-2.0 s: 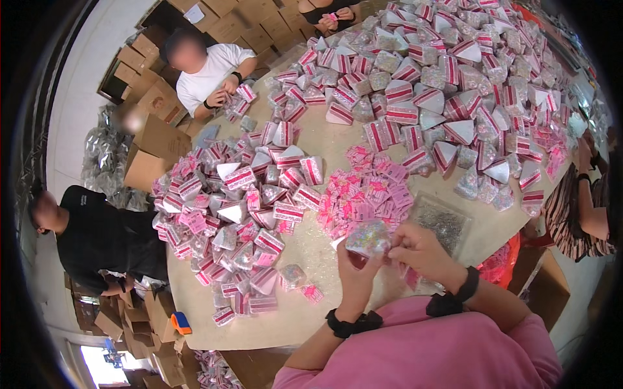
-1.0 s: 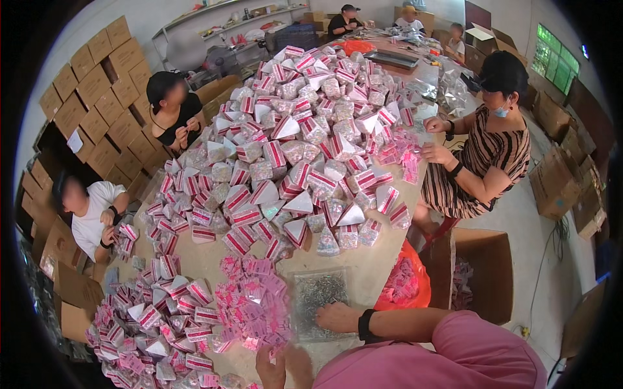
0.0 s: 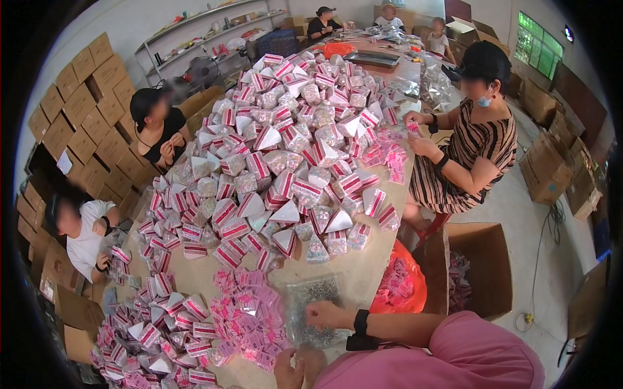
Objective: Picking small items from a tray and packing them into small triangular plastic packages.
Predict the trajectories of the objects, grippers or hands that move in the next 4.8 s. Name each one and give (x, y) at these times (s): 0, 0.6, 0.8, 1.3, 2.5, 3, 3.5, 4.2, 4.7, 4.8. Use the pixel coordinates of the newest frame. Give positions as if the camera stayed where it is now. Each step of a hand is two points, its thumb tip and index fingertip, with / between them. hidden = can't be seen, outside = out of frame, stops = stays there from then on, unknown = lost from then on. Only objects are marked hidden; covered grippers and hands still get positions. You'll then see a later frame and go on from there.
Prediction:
triangular clear package with pink-striped label: (220, 353) (220, 353) (220, 353) (220, 353) (225, 356) (217, 371) stops
left hand: (302, 358)/(294, 349) (308, 356)/(301, 349) (309, 357)/(302, 350) (287, 375)/(284, 372) (217, 353)/(215, 352) (190, 375)/(188, 375) (276, 360)/(256, 358) (260, 349)/(260, 351) (238, 353)/(241, 353) (242, 351)/(246, 350)
right hand: (308, 323)/(312, 324) (305, 322)/(307, 320) (302, 324)/(306, 323) (316, 319)/(318, 316) (321, 323)/(324, 321) (322, 322)/(326, 323) (324, 324)/(328, 325) (319, 329)/(324, 329) (306, 327)/(310, 326) (297, 329)/(299, 328)

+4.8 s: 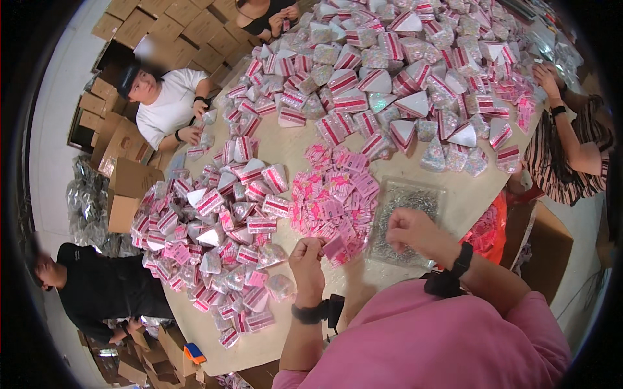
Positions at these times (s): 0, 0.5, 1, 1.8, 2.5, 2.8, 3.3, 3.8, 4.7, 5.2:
triangular clear package of colorful items: (378, 146) (378, 146) (378, 146) (378, 146) (378, 146) (378, 146) (378, 146) (376, 144) (343, 222) (349, 224)
pink paper tag: (333, 247) (372, 243) (369, 243) (370, 244) hidden hidden hidden hidden hidden hidden
left hand: (315, 240)/(319, 240) (359, 237)/(363, 233) (358, 242)/(358, 240) (361, 244)/(357, 249) (369, 254)/(363, 258) (369, 235)/(371, 247) (374, 166)/(364, 144) (377, 159)/(365, 143) (368, 245)/(341, 216) (367, 245)/(347, 219)
right hand: (389, 234)/(391, 233) (377, 224)/(380, 224) (373, 229)/(374, 228) (369, 236)/(364, 239) (373, 256)/(374, 254) (378, 248)/(380, 239) (412, 226)/(411, 223) (435, 209)/(433, 208) (384, 241)/(377, 233) (390, 240)/(376, 232)

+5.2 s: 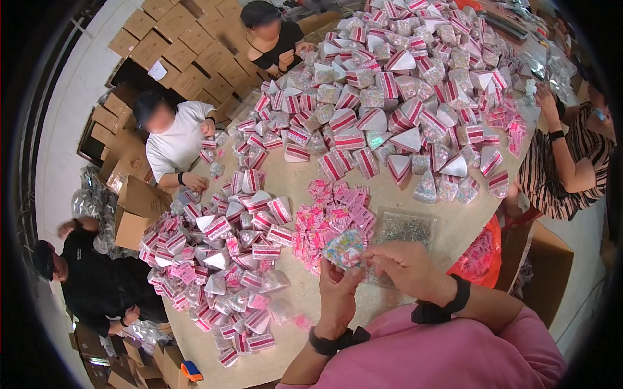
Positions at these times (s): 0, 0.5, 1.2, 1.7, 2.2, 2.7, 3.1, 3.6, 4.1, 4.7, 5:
triangular clear package of colorful items: (344, 249) (320, 263) (316, 272) (316, 272) (316, 272) (316, 272) (316, 272) (322, 270) (330, 264) (312, 267) (284, 263)
pink paper tag: hidden hidden hidden hidden (396, 267) (399, 264) (399, 261) hidden hidden (332, 290) (315, 298)
left hand: (359, 268)/(343, 246) (329, 273)/(314, 262) (382, 293)/(363, 262) (374, 296)/(370, 289) (362, 289)/(370, 297) (362, 288)/(371, 294) (364, 289)/(373, 291) (337, 275)/(314, 267) (344, 275)/(321, 263) (329, 282)/(310, 264) (312, 274)/(284, 260)
right hand: (378, 262)/(366, 256) (388, 256)/(387, 253) (370, 275)/(368, 273) (372, 288)/(372, 287) (369, 296)/(367, 290) (370, 294)/(364, 289) (373, 292)/(369, 288) (370, 286)/(366, 280) (366, 283)/(366, 279) (356, 274)/(350, 271) (323, 281)/(315, 273)

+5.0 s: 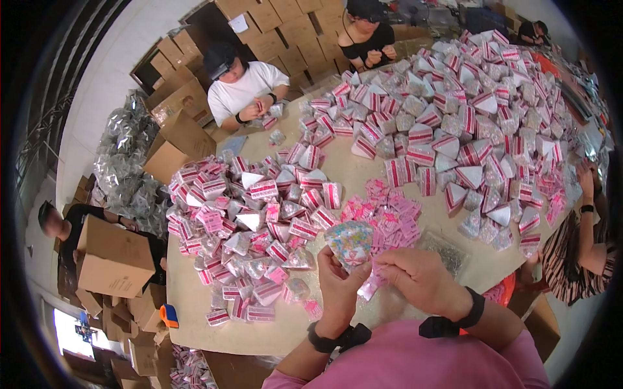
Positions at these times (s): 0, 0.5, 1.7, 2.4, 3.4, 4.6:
triangular clear package of colorful items: (349, 243) (356, 245) (358, 245) (358, 247) (381, 253) (378, 257)
pink paper tag: (370, 286) (377, 284) (383, 274) (384, 275) hidden hidden
left hand: (370, 262)/(342, 241) (378, 262)/(347, 244) (382, 263)/(342, 241) (380, 263)/(338, 243) (387, 272)/(370, 244) (383, 270)/(365, 244)
right hand: (385, 272)/(379, 262) (386, 269)/(382, 259) (392, 265)/(389, 257) (396, 269)/(392, 259) (399, 241)/(394, 237) (395, 262)/(391, 258)

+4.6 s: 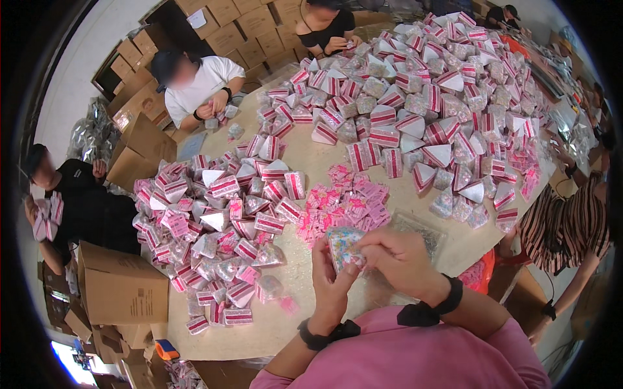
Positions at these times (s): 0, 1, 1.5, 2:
triangular clear package of colorful items: (346, 248) (344, 249) (345, 248) (319, 264)
pink paper tag: hidden hidden (366, 259) (342, 280)
left hand: (354, 260)/(332, 235) (362, 264)/(327, 238) (351, 256)/(332, 236) (321, 268)/(316, 261)
right hand: (366, 252)/(361, 248) (372, 259)/(373, 250) (378, 246)/(370, 244) (377, 250)/(367, 251)

